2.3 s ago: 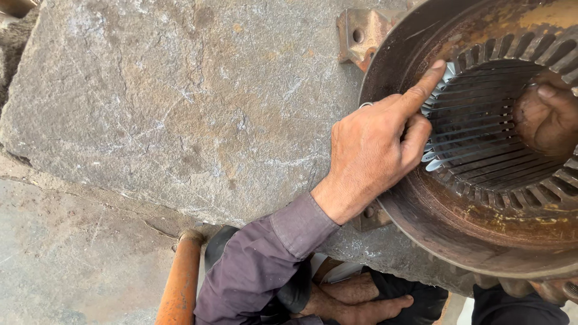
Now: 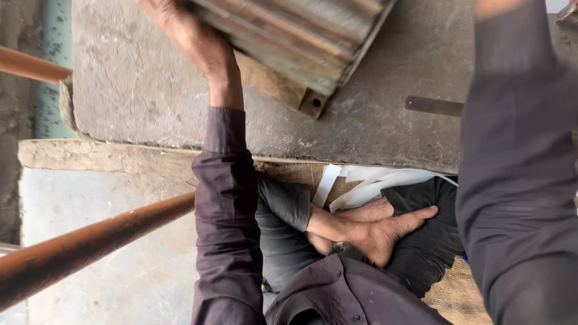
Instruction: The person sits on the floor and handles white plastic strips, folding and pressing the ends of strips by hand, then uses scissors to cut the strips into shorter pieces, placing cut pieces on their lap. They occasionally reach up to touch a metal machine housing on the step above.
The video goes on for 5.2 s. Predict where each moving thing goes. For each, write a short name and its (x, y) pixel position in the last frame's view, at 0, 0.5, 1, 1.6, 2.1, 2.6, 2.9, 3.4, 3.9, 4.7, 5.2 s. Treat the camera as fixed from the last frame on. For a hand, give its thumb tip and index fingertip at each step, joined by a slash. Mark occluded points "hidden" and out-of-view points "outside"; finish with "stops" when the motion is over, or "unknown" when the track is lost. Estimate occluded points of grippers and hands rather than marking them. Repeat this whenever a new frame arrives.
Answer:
ribbed metal motor housing: (289, 41) (284, 83) (279, 117) stops
white plastic strip: (326, 185) (326, 185) (326, 185) (326, 185) (326, 185) (354, 206) (334, 195) (344, 191) (335, 176) (350, 177) (349, 177)
blue-handled scissors: hidden hidden hidden (491, 253) (491, 253) (491, 253) (491, 253) (488, 247) (441, 259) (370, 265) (436, 245)

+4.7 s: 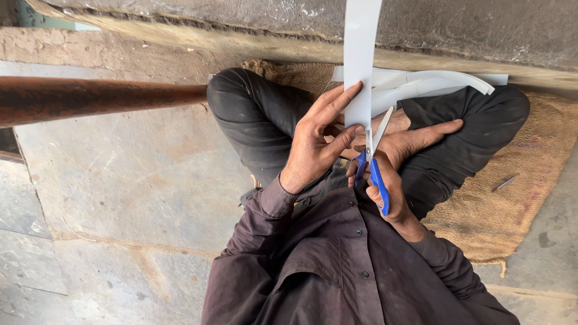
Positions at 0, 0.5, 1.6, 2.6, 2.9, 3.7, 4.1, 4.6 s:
white plastic strip: (359, 59) (358, 60) (386, 108) (370, 163) (403, 140) (384, 164) (380, 160) (377, 161)
blue-handled scissors: (370, 155) (453, 145) (495, 206) stops
left hand: (361, 132)/(359, 85) (355, 129)/(353, 90) (374, 151)/(380, 151) (375, 153)/(375, 147) (369, 172)/(372, 155) (378, 133)/(379, 118) (380, 131)/(381, 117) (383, 129)/(384, 116)
right hand: (373, 189)/(357, 146) (432, 165)/(441, 146) (402, 104)/(408, 78) (385, 125)/(382, 118) (409, 103)/(410, 87) (389, 125)/(392, 119) (391, 131)/(396, 115) (395, 126)/(402, 116)

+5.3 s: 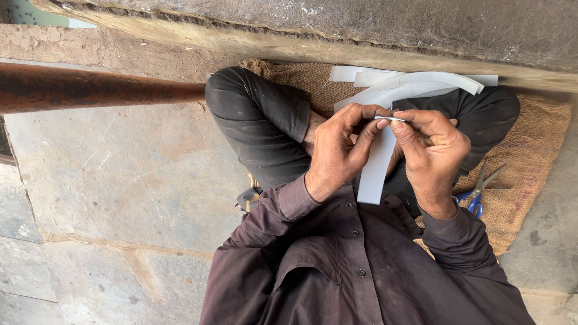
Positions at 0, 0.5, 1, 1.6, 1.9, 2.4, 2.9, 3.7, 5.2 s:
white plastic strip: (376, 160) (380, 162) (405, 110) (383, 163) (377, 165) (368, 161) (372, 157) (362, 160) (368, 158)
left hand: (385, 122)/(384, 112) (376, 122)/(382, 115) (350, 105)/(347, 79) (376, 127)/(380, 117) (376, 129)/(378, 116) (375, 125)/(376, 114) (377, 131)/(375, 116) (372, 126)/(372, 119) (373, 124)/(373, 112)
right hand: (396, 122)/(400, 116) (395, 120)/(397, 114) (426, 134)/(426, 124) (391, 124)/(394, 114) (389, 123)/(392, 116) (389, 124)/(392, 113) (386, 127)/(390, 121) (383, 128)/(388, 117) (383, 128)/(388, 113)

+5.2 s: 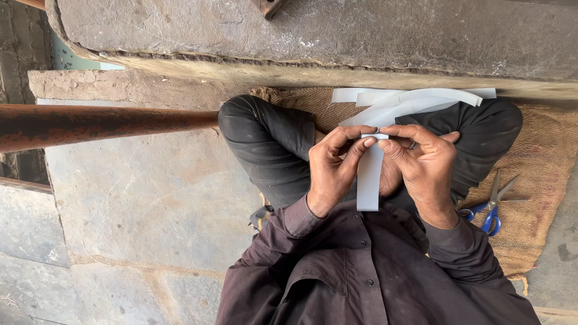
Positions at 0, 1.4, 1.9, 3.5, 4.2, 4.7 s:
white plastic strip: (369, 172) (369, 177) (365, 172) (352, 41) (345, 26) (345, 28)
steel ruler: hidden hidden hidden outside (536, 6) outside
left hand: (371, 140)/(371, 129) (373, 141)/(375, 133) (372, 142)/(372, 134) (391, 64)/(396, 45) (395, 58)/(387, 26) (401, 64)/(390, 27)
right hand: (382, 143)/(385, 130) (387, 141)/(391, 132) (389, 143)/(390, 134) outside (402, 16)/(414, 1) (396, 23)/(408, 16)

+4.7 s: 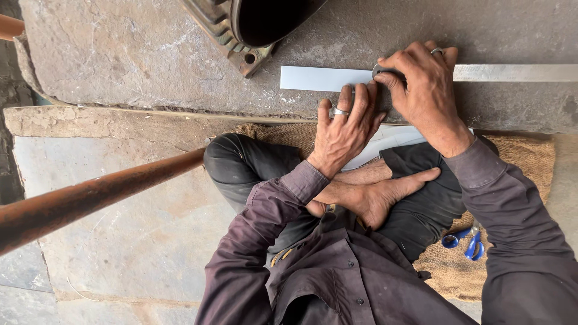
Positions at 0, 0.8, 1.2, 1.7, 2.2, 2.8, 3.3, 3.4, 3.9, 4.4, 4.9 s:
white plastic strip: (326, 79) (326, 66) (325, 66) (327, 70) (327, 69) (327, 71) (362, 128) (353, 135) (368, 157) (354, 165) (284, 100)
steel ruler: (488, 72) (523, 114) (504, 100) (477, 87) (482, 101) (528, 121) (528, 159) stops
left hand: (382, 113)/(369, 82) (383, 107)/(369, 67) (380, 112)/(364, 69) (382, 118)/(365, 74) (380, 116)/(363, 73) (374, 114)/(359, 73) (332, 127)/(322, 99) (339, 127)/(337, 103) (356, 168)/(358, 151) (345, 172)/(352, 160) (336, 79)/(327, 75)
right hand: (375, 75)/(386, 69) (379, 61)/(389, 54) (378, 57)/(387, 52) (377, 76)/(385, 70) (375, 81)/(383, 73) (372, 79)/(377, 62) (387, 165)/(408, 146) (372, 175)/(393, 152) (377, 158)/(385, 151) (359, 166)/(366, 156) (402, 104)/(408, 92)

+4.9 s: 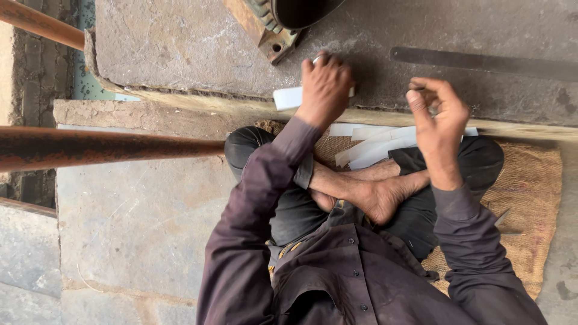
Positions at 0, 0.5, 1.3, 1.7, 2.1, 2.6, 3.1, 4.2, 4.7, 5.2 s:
white plastic strip: (303, 96) (326, 78) (330, 79) (331, 86) (330, 82) (330, 77) (331, 76) (376, 170) (395, 159) (378, 157)
steel ruler: (488, 62) (487, 57) (464, 68) (451, 55) (461, 61) (478, 71) (475, 83) (497, 74) stops
left hand: (350, 78)/(342, 75) (364, 88)/(359, 76) (386, 118)/(366, 79) (387, 123)/(367, 86) (387, 117)/(367, 82) (380, 112)/(366, 75) (373, 115)/(361, 79) (381, 138)/(385, 123) (382, 178)/(381, 141) (363, 160)/(365, 136)
right hand: (409, 92)/(414, 83) (398, 66)/(411, 47) (372, 75)/(381, 66) (371, 74)/(379, 70) (373, 73)/(380, 67) (373, 65)/(381, 60) (371, 82)/(376, 76) (402, 144)/(404, 141) (383, 174)/(390, 163) (365, 165)/(382, 141)

